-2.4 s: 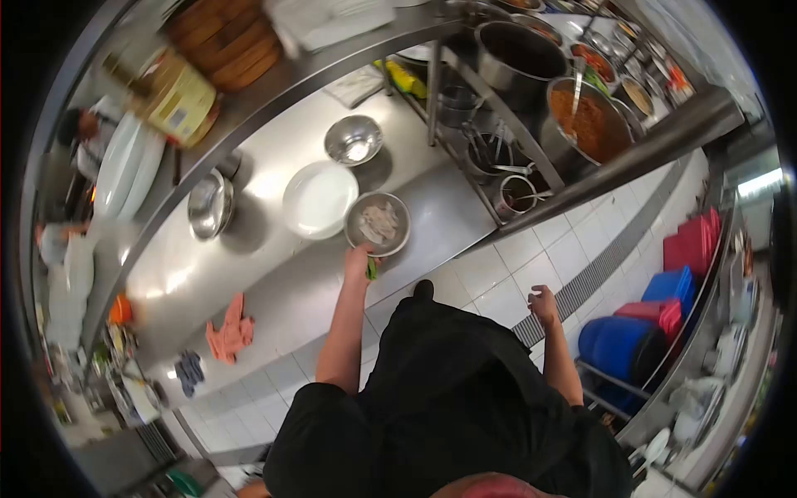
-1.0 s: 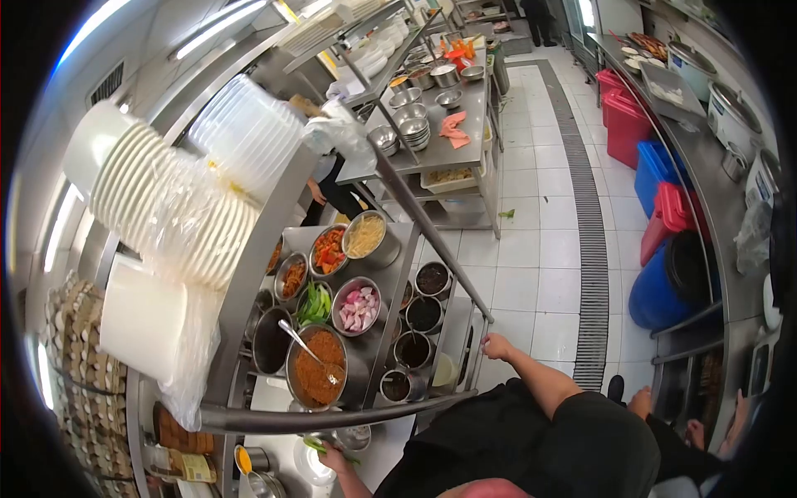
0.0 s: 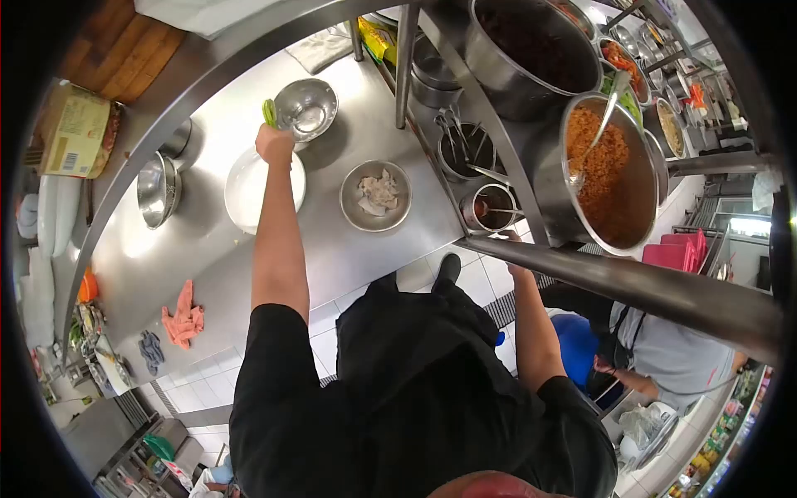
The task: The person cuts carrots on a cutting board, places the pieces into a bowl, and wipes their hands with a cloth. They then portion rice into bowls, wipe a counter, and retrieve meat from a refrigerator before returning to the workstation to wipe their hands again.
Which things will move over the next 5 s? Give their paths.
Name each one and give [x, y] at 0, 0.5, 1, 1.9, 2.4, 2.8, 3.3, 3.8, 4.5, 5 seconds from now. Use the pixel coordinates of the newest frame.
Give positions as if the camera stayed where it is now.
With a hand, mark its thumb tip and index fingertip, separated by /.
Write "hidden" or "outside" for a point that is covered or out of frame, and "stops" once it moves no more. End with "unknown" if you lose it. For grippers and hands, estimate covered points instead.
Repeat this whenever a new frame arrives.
steel bowl of raw meat: [375, 195] [375, 195] [375, 195] [375, 195] [396, 244] [521, 288] [646, 335] [658, 364] [682, 323] [706, 301]
green leafy vegetable: [270, 116] [223, 223] [257, 252] [313, 216] [351, 252] [499, 280] [658, 312] [692, 340] [705, 302] [719, 283]
empty steel bowl: [304, 110] [249, 186] [257, 128] [257, 128] [257, 128] [257, 128] hidden hidden hidden hidden
left hand: [284, 127]/[274, 126] [235, 209]/[226, 213] [248, 234]/[248, 236] [331, 202]/[327, 208] [379, 259]/[371, 241] [503, 294]/[504, 277] [649, 321]/[650, 317] [685, 348]/[685, 342] [701, 308]/[700, 305] [716, 288]/[714, 285]
right hand: [506, 236]/[505, 233] [495, 217]/[496, 213] [495, 229]/[495, 223] [493, 228]/[493, 216] [545, 347]/[552, 344] [559, 391]/[567, 386] [634, 365]/[630, 361] [654, 373]/[653, 370] [678, 331]/[678, 326] [704, 309]/[705, 305]

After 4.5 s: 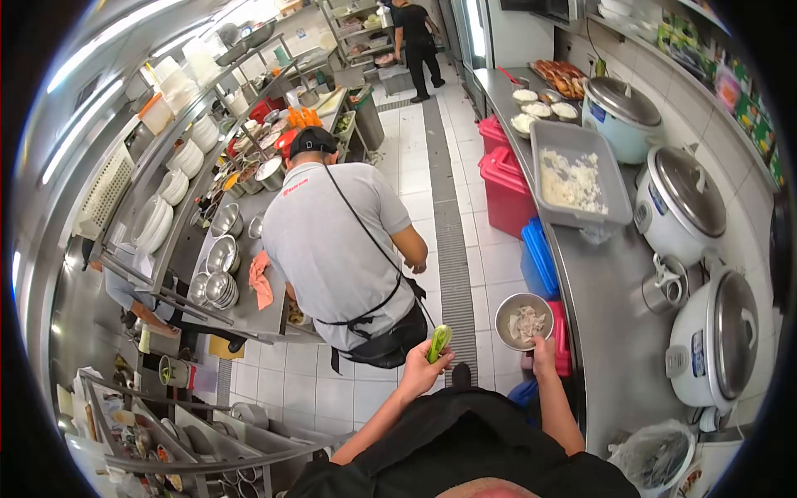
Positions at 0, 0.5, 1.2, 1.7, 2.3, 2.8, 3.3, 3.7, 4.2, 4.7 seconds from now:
steel bowl of raw meat: [524, 321] [503, 224] [473, 127] [436, 88] [392, 73] [343, 76] [321, 90] [313, 86] stops
green leafy vegetable: [438, 344] [442, 251] [418, 165] [388, 109] [343, 119] [317, 135] [306, 137] [306, 128] stops
steel pot of cut carrots: hidden hidden [308, 98] [308, 98] [308, 98] [308, 98] [308, 98] [308, 98] [294, 101] [290, 91]
left hand: [453, 352]/[451, 347] [455, 255]/[452, 254] [415, 162]/[422, 166] [389, 109]/[393, 112] [346, 119]/[347, 123] [319, 134]/[316, 139] [312, 137]/[304, 139] [315, 121]/[309, 120] [254, 84]/[250, 80] [233, 91]/[231, 92]
right hand: [532, 337]/[528, 330] [522, 244]/[519, 234] [489, 148]/[491, 144] [456, 105]/[459, 103] [406, 86]/[409, 86] [358, 85]/[358, 85] [334, 98]/[332, 100] [321, 96]/[318, 92] [298, 103]/[298, 102] [312, 90]/[308, 90]

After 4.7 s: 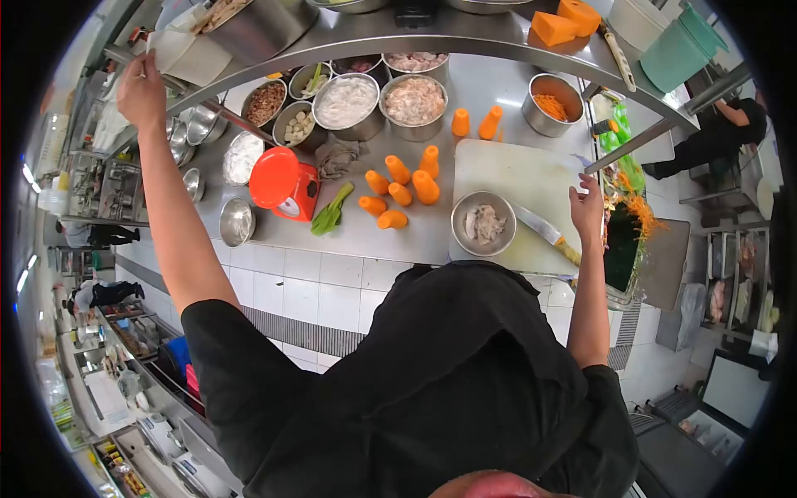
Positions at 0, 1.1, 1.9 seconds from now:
white paper towel: [164, 47] [398, 125] [432, 148]
left hand: [154, 47]/[147, 50] [384, 144]/[400, 118] [451, 173]/[457, 150]
right hand: [572, 185]/[582, 172] [412, 192]/[397, 151] [444, 178]/[452, 126]

